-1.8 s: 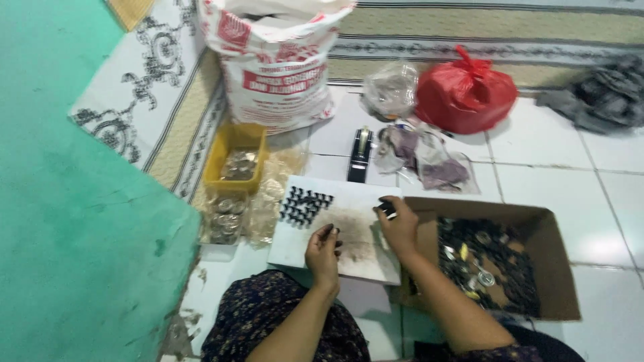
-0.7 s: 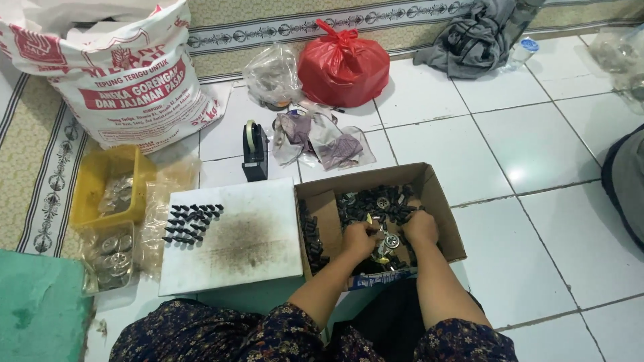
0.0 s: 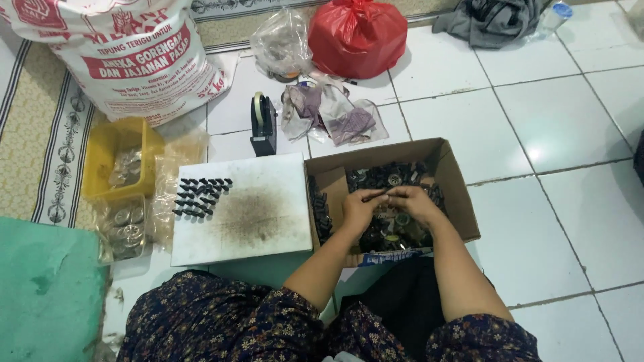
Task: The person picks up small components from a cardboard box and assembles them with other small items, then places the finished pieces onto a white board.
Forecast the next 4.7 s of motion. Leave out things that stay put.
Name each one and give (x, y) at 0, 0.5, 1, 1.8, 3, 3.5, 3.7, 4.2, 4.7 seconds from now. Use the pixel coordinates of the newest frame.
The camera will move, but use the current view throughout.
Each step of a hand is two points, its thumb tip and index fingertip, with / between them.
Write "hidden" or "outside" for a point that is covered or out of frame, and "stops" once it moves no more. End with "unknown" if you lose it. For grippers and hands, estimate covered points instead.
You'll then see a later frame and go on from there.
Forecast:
small black peg-shaped piece: hidden (363, 196) (362, 199) (364, 199) (320, 229) (321, 233) (317, 233) (293, 235) (244, 218)
left hand: (385, 197)/(382, 192) (368, 200)/(362, 195) (365, 201)/(361, 196) (367, 201)/(362, 196) (320, 235)/(318, 227) (320, 242)/(315, 231) (314, 241)/(310, 232) (294, 243)/(288, 233) (240, 226)/(238, 217)
right hand: (387, 201)/(384, 197) (392, 207)/(386, 201) (377, 209)/(376, 205) (384, 204)/(388, 202) (330, 232)/(332, 221) (327, 235)/(327, 229) (320, 233)/(321, 230) (294, 236)/(297, 232) (251, 222)/(250, 213)

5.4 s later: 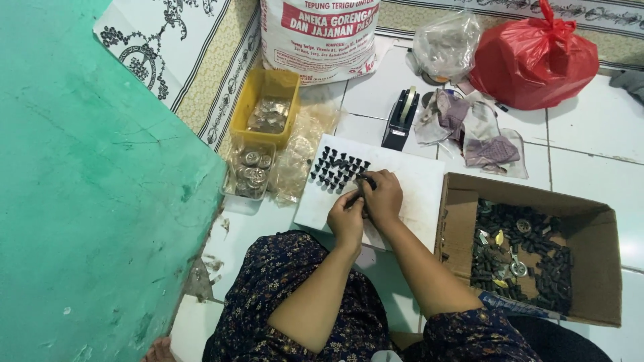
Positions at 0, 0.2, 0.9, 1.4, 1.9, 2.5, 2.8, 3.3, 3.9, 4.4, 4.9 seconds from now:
small black peg-shaped piece: hidden hidden hidden hidden (495, 235) (499, 233) (499, 233) (489, 226) (486, 228) (485, 225) (470, 230)
left hand: (361, 201)/(358, 193) (365, 200)/(362, 193) (502, 237)/(505, 228) (495, 247)/(498, 241) (496, 244)/(497, 233) (498, 238)/(500, 227) (500, 236)/(504, 228) (493, 229)/(488, 223) (488, 228)/(481, 221) (488, 227)/(479, 220) (475, 234)/(464, 222)
right hand: (362, 183)/(364, 176) (369, 184)/(369, 179) (525, 234)/(528, 226) (512, 245)/(514, 244) (504, 240)/(507, 238) (503, 235)/(502, 233) (502, 247)/(503, 239) (503, 245)/(504, 239) (495, 246)/(489, 240) (495, 248)/(493, 242) (505, 235)/(513, 229)

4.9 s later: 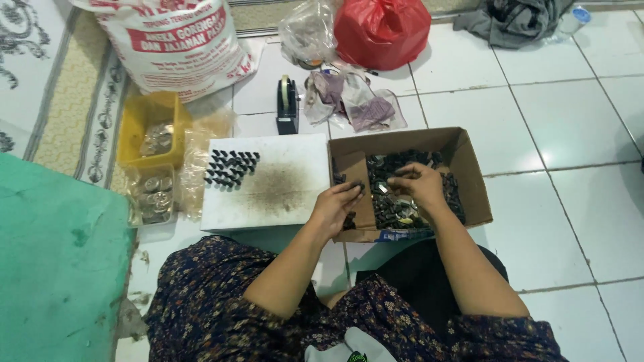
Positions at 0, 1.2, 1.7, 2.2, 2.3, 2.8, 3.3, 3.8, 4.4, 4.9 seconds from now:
small black peg-shaped piece: (359, 187) (322, 201) (321, 201) (316, 199) (314, 198) (294, 192) (265, 189) (255, 172) hidden hidden
left hand: (361, 189)/(355, 182) (317, 203)/(316, 197) (316, 204)/(315, 196) (312, 201)/(311, 194) (310, 201)/(309, 194) (289, 192)/(288, 189) (264, 193)/(262, 191) (260, 192)/(258, 187) (268, 188)/(269, 183) (367, 208)/(368, 201)
right hand: (390, 182)/(397, 175) (330, 203)/(327, 194) (326, 204)/(324, 194) (318, 202)/(320, 193) (316, 202)/(317, 193) (295, 192)/(296, 183) (266, 187)/(268, 179) (260, 175)/(258, 169) (274, 175)/(273, 167) (393, 160)/(400, 146)

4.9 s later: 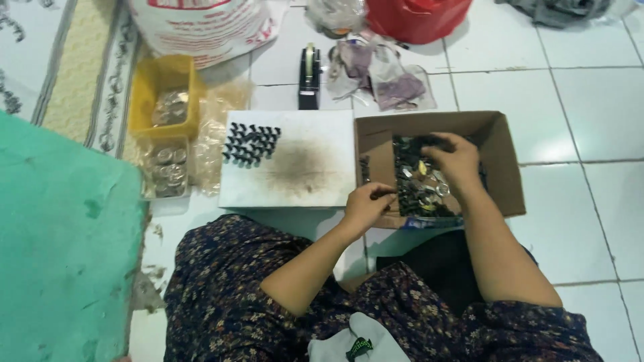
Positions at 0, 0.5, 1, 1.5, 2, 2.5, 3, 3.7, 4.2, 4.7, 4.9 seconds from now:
small black peg-shaped piece: hidden hidden hidden (417, 173) (415, 169) (412, 170) (414, 177) (355, 191) (336, 185) stops
left hand: (392, 200)/(392, 193) (430, 191)/(432, 185) (428, 191)/(430, 188) (415, 175)/(418, 171) (414, 169)/(413, 162) (411, 171)/(411, 165) (416, 182)/(412, 172) (357, 198)/(352, 189) (332, 191)/(331, 182) stops
right hand: (423, 151)/(431, 136) (455, 177)/(460, 169) (447, 178)/(447, 172) (438, 183)/(435, 179) (428, 180)/(432, 183) (425, 178)/(425, 185) (425, 177)/(430, 175) (399, 186)/(405, 177) (342, 182)/(346, 171) (343, 186)/(340, 178) (340, 189)/(336, 180)

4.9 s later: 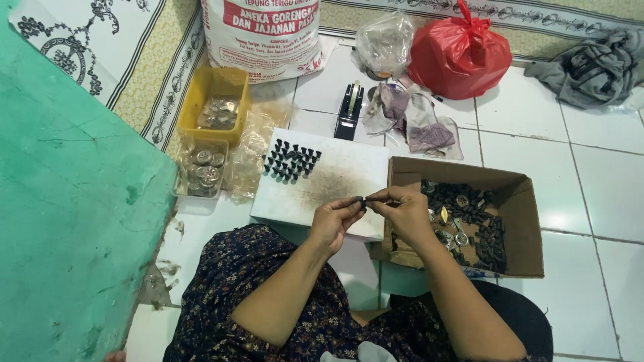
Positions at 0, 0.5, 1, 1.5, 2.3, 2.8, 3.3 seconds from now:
small black peg-shaped piece: (363, 202) (365, 209) (364, 209) (357, 210) (357, 205) (347, 205) (324, 198)
left hand: (359, 205)/(358, 200) (360, 210)/(359, 205) (357, 211)/(357, 206) (354, 210)/(353, 206) (352, 206)/(349, 202) (345, 207)/(343, 205) (320, 201)/(321, 197)
right hand: (373, 205)/(371, 196) (371, 214)/(370, 204) (365, 213)/(366, 204) (358, 212)/(361, 205) (356, 203)/(357, 199) (348, 205)/(349, 200) (327, 205)/(331, 197)

